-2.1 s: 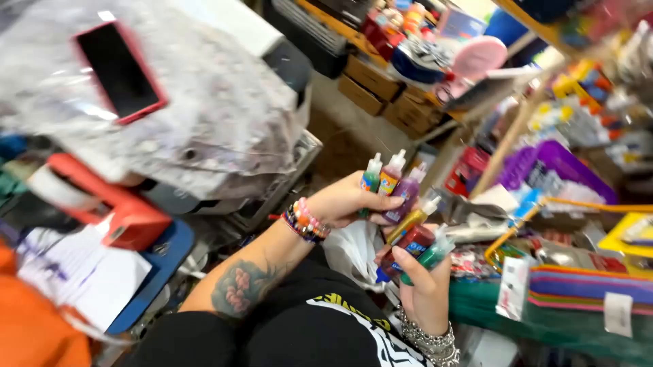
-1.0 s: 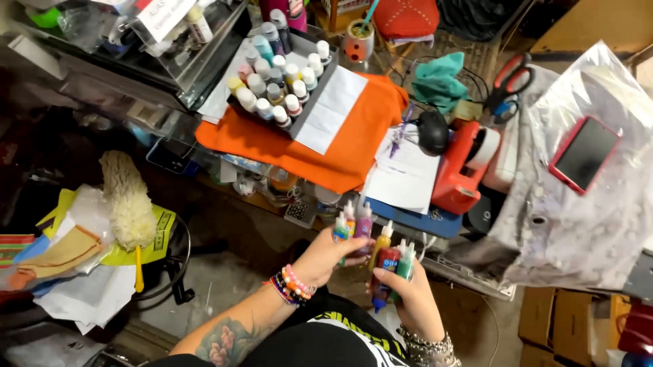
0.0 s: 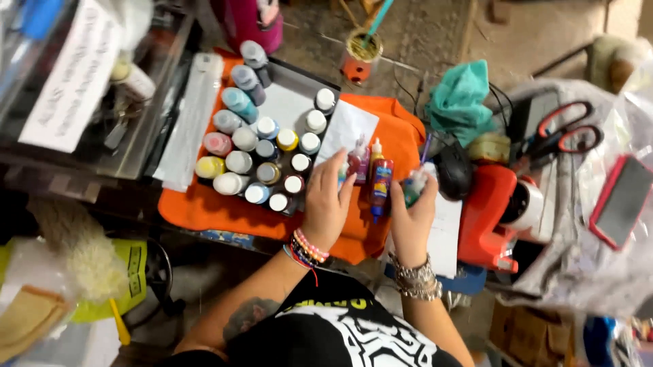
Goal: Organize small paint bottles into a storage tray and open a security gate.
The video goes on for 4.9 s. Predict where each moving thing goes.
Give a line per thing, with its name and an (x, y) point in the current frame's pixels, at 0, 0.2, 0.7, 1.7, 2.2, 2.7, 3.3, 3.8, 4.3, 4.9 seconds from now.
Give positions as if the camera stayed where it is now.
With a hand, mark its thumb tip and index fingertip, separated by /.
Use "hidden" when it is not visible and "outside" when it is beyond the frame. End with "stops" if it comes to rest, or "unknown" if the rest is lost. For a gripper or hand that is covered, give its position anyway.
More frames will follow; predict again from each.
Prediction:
green glitter glue bottle: (344, 173) (353, 210) (329, 246) (309, 209) (314, 221) (311, 226) (275, 214) (264, 201) stops
red glitter glue bottle: (351, 163) (336, 175) stops
dark green glue bottle: (414, 187) (419, 190) (402, 219) stops
left hand: (356, 173)/(346, 151) (370, 216)/(355, 187) (303, 243)/(303, 227) (242, 187)/(256, 185) (283, 194)/(284, 198) (274, 222)/(276, 194) (262, 174)/(261, 186) (218, 191)/(222, 181) (211, 202)/(205, 183) (224, 186)/(212, 157)
right hand: (395, 181)/(420, 172) (409, 194)/(438, 172) (324, 263)/(318, 245) (313, 211)/(314, 203) (333, 222)/(325, 211) (324, 223)/(319, 216) (275, 220)/(286, 203) (259, 204)/(264, 199) (292, 191)/(289, 192) (235, 192)/(236, 178)

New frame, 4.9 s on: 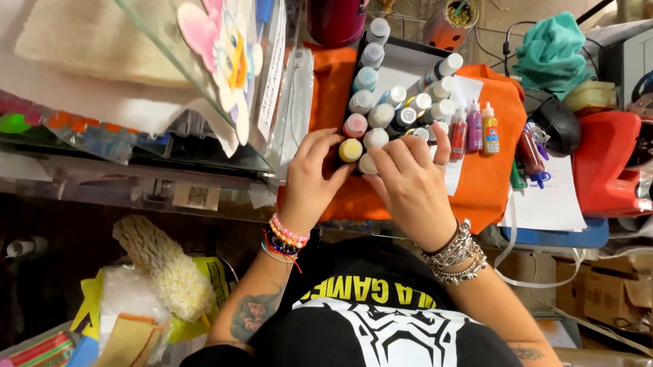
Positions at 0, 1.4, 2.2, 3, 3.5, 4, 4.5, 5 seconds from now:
light blue paint bottle with white cap: (393, 97) (446, 67) (454, 26) (467, 55) (406, 64) (415, 57) stops
white paint bottle: (375, 139) (375, 139) (375, 139) (375, 139) (375, 139) (375, 139) (375, 139) (394, 72)
white paint bottle: (368, 163) (388, 102) stops
left hand: (352, 166)/(342, 136) (394, 170)/(395, 156) (393, 72)/(403, 82) (382, 39)/(396, 46) (382, 115)/(388, 118) (392, 97)/(395, 89) (377, 130)/(383, 129) (385, 93)/(394, 89)
right hand: (369, 167)/(376, 151) (441, 95)/(444, 79) (463, 21)/(483, 12) (475, 31)/(486, 30) (408, 59)/(425, 52) (428, 108)/(420, 87) (424, 111)/(422, 86) (417, 125)/(418, 104)

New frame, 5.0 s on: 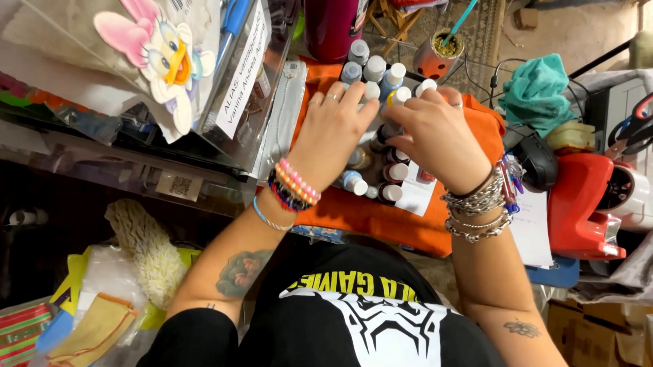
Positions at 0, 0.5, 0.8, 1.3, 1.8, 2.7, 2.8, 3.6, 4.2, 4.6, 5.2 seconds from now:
green glitter glue bottle: (371, 192) (371, 192) (371, 192) (371, 192) (371, 192) (366, 182) (364, 177) (367, 193) stops
gold glitter glue bottle: (464, 157) (464, 157) (464, 157) (464, 157) (464, 157) (464, 157) (464, 157) (464, 157) (493, 169) (445, 233) (447, 251)
gold paint bottle with grey cap: (359, 158) (365, 156) (368, 155) (372, 154) (374, 150) (378, 143) stops
left hand: (360, 111)/(369, 108) (354, 145)/(355, 149) (381, 119)/(386, 129) (362, 190)/(357, 183) (360, 136)/(365, 141) (367, 170)/(366, 162) (367, 163)/(357, 161) (369, 201)/(374, 173) (338, 213)/(344, 205) (418, 235)/(431, 214) (465, 266)/(453, 230)
right hand: (393, 144)/(395, 124) (390, 122)/(402, 92) (424, 127)/(436, 114) (365, 194)/(373, 187) (381, 167)/(372, 148) (493, 188)/(486, 182) (504, 195)/(496, 190) (474, 167)/(482, 158) (483, 176)/(484, 169) (439, 252)/(439, 233) (435, 262)/(438, 234)

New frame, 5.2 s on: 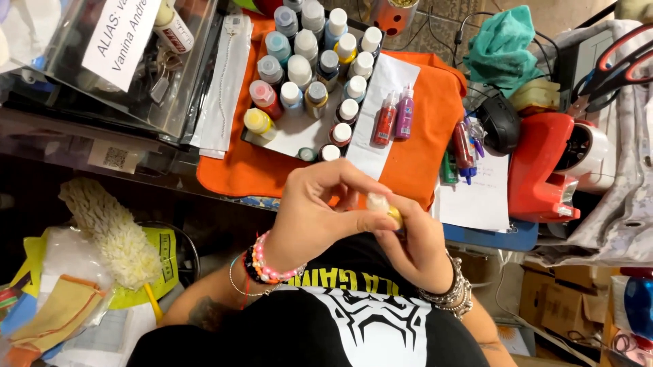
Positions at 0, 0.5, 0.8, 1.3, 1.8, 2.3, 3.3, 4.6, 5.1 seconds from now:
gold glitter glue bottle: (386, 211) (402, 215) (408, 230) (412, 245) (416, 255) (430, 287) (396, 251) (307, 208) (276, 181)
left hand: (395, 224)/(386, 186) (399, 223)/(411, 197) (395, 231)/(394, 203) (396, 261)/(394, 229) (399, 274)/(399, 244) (397, 288)/(395, 255) (385, 273)/(387, 240) (300, 206)/(294, 204) (261, 184)/(255, 174)
right hand: (380, 224)/(384, 196) (396, 227)/(400, 196) (404, 235)/(394, 213) (408, 248)/(396, 227) (409, 260)/(397, 239) (427, 298)/(407, 263) (389, 251)/(383, 239) (315, 218)/(314, 199) (293, 218)/(308, 167)

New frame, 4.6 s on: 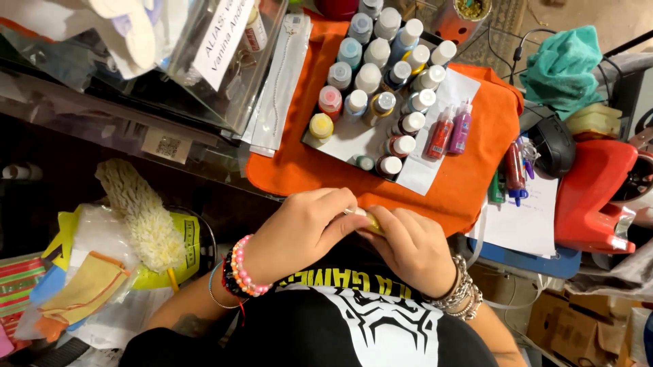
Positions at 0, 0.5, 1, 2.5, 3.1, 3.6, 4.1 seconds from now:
green glitter glue bottle: (362, 162) (362, 162) (372, 164) (485, 227) (497, 233) (483, 238) (475, 243)
gold glitter glue bottle: (369, 220) (347, 192) hidden (334, 150) stops
left hand: (368, 219)/(357, 215) (331, 193)/(325, 183) (343, 152)/(335, 146) (483, 226)/(490, 219) (481, 239)/(442, 248) (471, 250)/(431, 259) (477, 247)/(472, 227)
right hand: (369, 229)/(371, 210) (359, 229)/(370, 178) (376, 177)/(384, 155) (467, 234)/(463, 219) (485, 232)/(506, 225) (472, 243)/(480, 229) (466, 250)/(471, 231)

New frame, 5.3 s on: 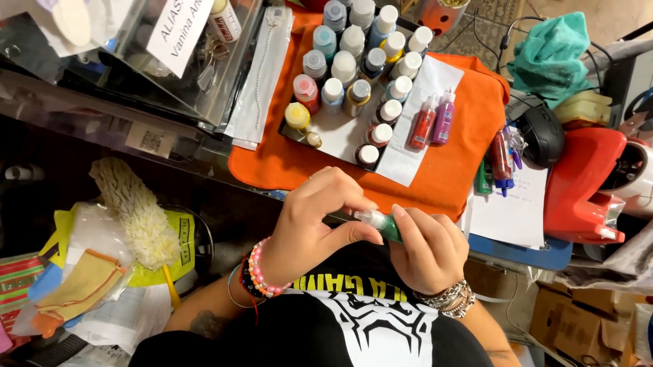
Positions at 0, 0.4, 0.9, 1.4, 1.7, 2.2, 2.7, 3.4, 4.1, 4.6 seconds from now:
green glitter glue bottle: (382, 223) (378, 221) (358, 218) (343, 169) (343, 160) (342, 147) stops
purple glitter glue bottle: (443, 119) (443, 119) (443, 119) (443, 119) (443, 119) (445, 110) (474, 213) (485, 227) (452, 207) (442, 207)
left hand: (378, 235)/(368, 213) (356, 215)/(368, 206) (347, 212)/(334, 210) (332, 170)/(323, 157) (334, 130)/(326, 139) (361, 155)/(350, 137) (496, 184)/(522, 168) (524, 231)/(523, 207) (428, 205)/(424, 185) (419, 217)/(422, 199)
right hand: (405, 222)/(398, 210) (360, 228)/(363, 211) (344, 234)/(363, 201) (376, 196)/(374, 173) (429, 183)/(419, 188) (435, 125)/(454, 125) (481, 238)/(451, 204) (461, 235)/(456, 220) (446, 219)/(447, 203) (436, 223)/(437, 208)

